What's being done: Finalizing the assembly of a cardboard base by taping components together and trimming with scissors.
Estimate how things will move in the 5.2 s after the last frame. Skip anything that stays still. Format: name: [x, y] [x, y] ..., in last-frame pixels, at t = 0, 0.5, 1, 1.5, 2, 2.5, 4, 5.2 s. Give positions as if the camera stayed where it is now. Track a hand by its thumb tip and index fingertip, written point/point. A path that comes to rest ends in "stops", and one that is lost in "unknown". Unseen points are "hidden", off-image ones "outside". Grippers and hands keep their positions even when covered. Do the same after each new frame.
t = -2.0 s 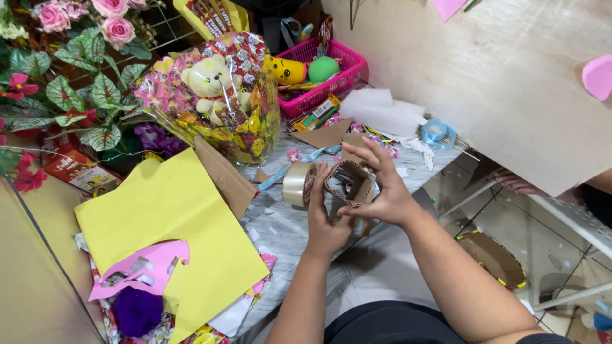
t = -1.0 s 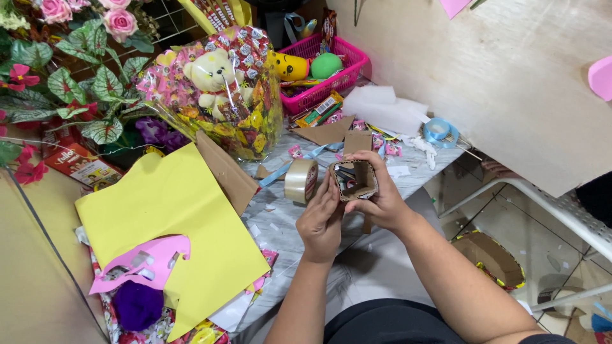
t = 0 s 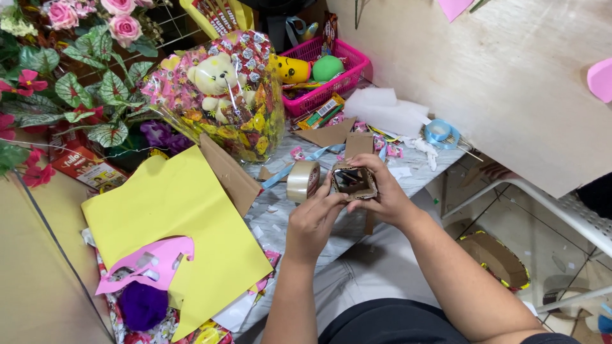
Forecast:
brown cardboard tube: [354, 183] [356, 180] [354, 187] [350, 190] [347, 183] [340, 180] stops
left hand: [343, 201]/[347, 195] [345, 206]/[351, 186] [343, 205]/[334, 167] [337, 207]/[329, 167] [333, 203]/[347, 190] [343, 203]/[339, 198] [333, 200]/[333, 194] [328, 198]/[315, 175]
right hand: [346, 210]/[352, 164] [347, 207]/[357, 160] [341, 209]/[348, 166] [336, 217]/[343, 169] [343, 208]/[353, 179] [340, 197]/[344, 193] [347, 198]/[350, 196] [347, 200]/[353, 187]

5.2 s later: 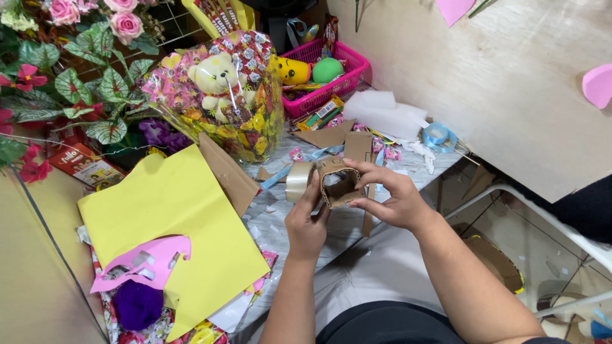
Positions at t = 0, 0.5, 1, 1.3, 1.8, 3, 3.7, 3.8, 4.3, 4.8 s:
brown cardboard tube: [340, 183] [345, 184] [343, 184] [348, 179] [343, 184] [346, 188] [344, 192] [344, 192] [355, 185] [345, 172]
left hand: [327, 199]/[315, 175] [332, 200]/[322, 179] [330, 198]/[318, 176] [327, 198]/[328, 168] [325, 182]/[327, 167] [336, 205]/[337, 171] [335, 202]/[335, 172] [336, 201]/[335, 172] [345, 202]/[339, 180] [335, 192]/[328, 177]
right hand: [346, 201]/[352, 188] [358, 194]/[343, 158] [351, 194]/[340, 161] [358, 188]/[348, 157] [349, 193]/[341, 165] [356, 193]/[345, 167] [353, 196]/[342, 170] [354, 196]/[342, 171] [367, 176]/[349, 156] [339, 194]/[346, 180]

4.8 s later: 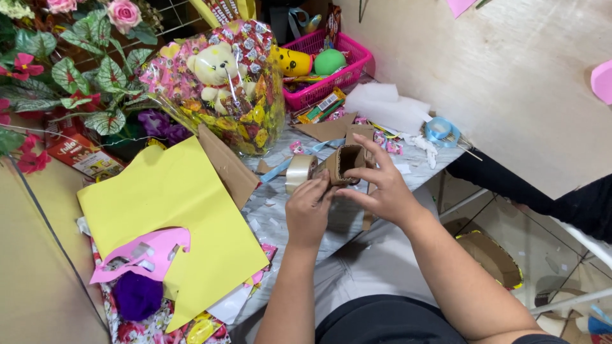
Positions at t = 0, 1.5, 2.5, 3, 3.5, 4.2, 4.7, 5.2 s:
brown cardboard tube: [345, 166] [350, 161] [351, 160] [351, 158] [340, 161] [329, 177] stops
left hand: [335, 186]/[328, 171] [344, 182]/[338, 165] [345, 185]/[333, 162] [341, 184]/[338, 166] [337, 183]/[290, 169] [328, 186]/[299, 162] [329, 188]/[309, 165] [329, 187]/[314, 163]
right hand: [339, 189]/[346, 174] [370, 165]/[369, 162] [380, 155]/[373, 155] [380, 155]/[375, 155] [378, 155]/[373, 156] [332, 184]/[328, 177] stops

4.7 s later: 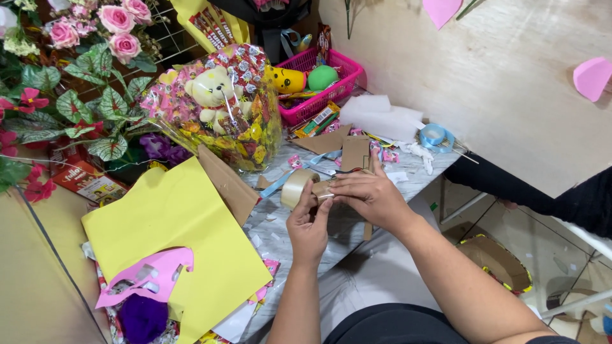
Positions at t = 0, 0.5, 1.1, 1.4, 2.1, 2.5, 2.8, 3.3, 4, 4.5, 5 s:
brown cardboard tube: [330, 190] [330, 191] [327, 193] [328, 193] [342, 191] [331, 192] [331, 194] [341, 201] [339, 204] [348, 171] [329, 166]
left hand: [329, 201]/[308, 179] [329, 200]/[312, 177] [326, 204]/[307, 182] [328, 202]/[305, 178] [343, 209]/[317, 179] [343, 209]/[311, 180] [349, 210]/[312, 181] [362, 220]/[328, 183] [359, 222]/[326, 187] [313, 196]/[265, 180] [308, 197]/[277, 184]
right hand: [333, 198]/[329, 193] [335, 198]/[329, 192] [333, 195]/[328, 194] [336, 194]/[332, 189] [365, 174]/[362, 172] [366, 178]/[351, 156] [356, 183]/[339, 166] [361, 191]/[340, 176] [344, 214]/[338, 179] [344, 181]/[367, 152] [334, 160]/[346, 144]

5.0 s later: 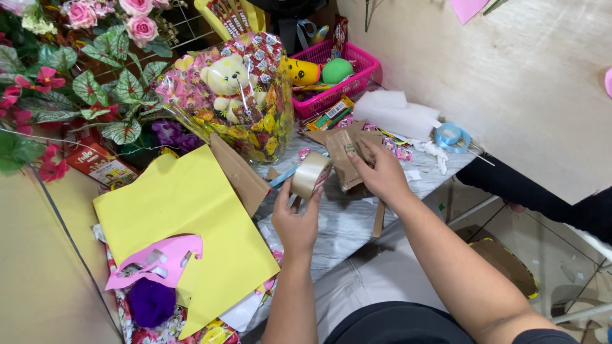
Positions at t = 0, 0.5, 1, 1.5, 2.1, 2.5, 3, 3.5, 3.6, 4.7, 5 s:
brown cardboard tube: [346, 159] [324, 155] [324, 155] [324, 155] [324, 155] [324, 155] [319, 165] [296, 179] [293, 185] [322, 171] [325, 172]
roll of clear packing tape: [311, 176] [332, 178] [340, 199] [338, 202] [332, 192] [348, 174] [349, 171] [334, 147] [334, 137] [301, 142] [299, 145]
left hand: [320, 190]/[290, 176] [330, 201]/[321, 183] [354, 236]/[321, 168] [354, 230]/[325, 179] [340, 217]/[311, 166] [302, 192]/[311, 169] [315, 195]/[302, 171] [277, 201]/[277, 185] [275, 203]/[272, 186] [321, 212]/[316, 194] [322, 216]/[318, 196]
right hand: [347, 153]/[360, 139] [324, 206]/[345, 145] [348, 233]/[338, 170] [342, 225]/[334, 177] [334, 222]/[337, 153] [342, 204]/[360, 146] [364, 165]/[352, 158] [344, 142]/[335, 140] [326, 135]/[345, 128] [296, 163]/[306, 123] [298, 162]/[306, 126]

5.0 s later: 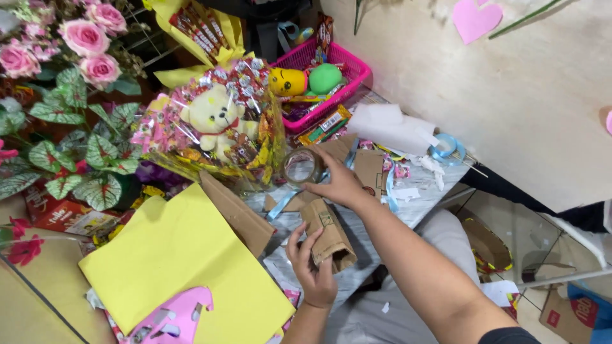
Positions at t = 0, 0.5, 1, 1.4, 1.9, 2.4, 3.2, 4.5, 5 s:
brown cardboard tube: [328, 236] [310, 222] [315, 217] [315, 220] [310, 222] [324, 212] [321, 215] [294, 230] [288, 220]
light blue ribbon strip: [284, 203] [284, 203] [284, 203] [284, 203] [284, 203] [284, 203] [284, 203] [284, 203] [324, 167]
left hand: [324, 252]/[321, 230] [297, 225]/[300, 207] [316, 229]/[292, 199] [319, 233]/[294, 204] [320, 234]/[293, 206] [337, 240]/[305, 205] [334, 237]/[293, 208] [313, 236]/[287, 216] [316, 232]/[283, 207]
right hand: [302, 186]/[311, 144] [343, 234]/[314, 192] [315, 241]/[316, 196] [314, 243]/[311, 203] [313, 239]/[312, 199] [327, 210]/[323, 193] [322, 220]/[326, 194] [359, 211]/[367, 192] [374, 208]/[366, 197]

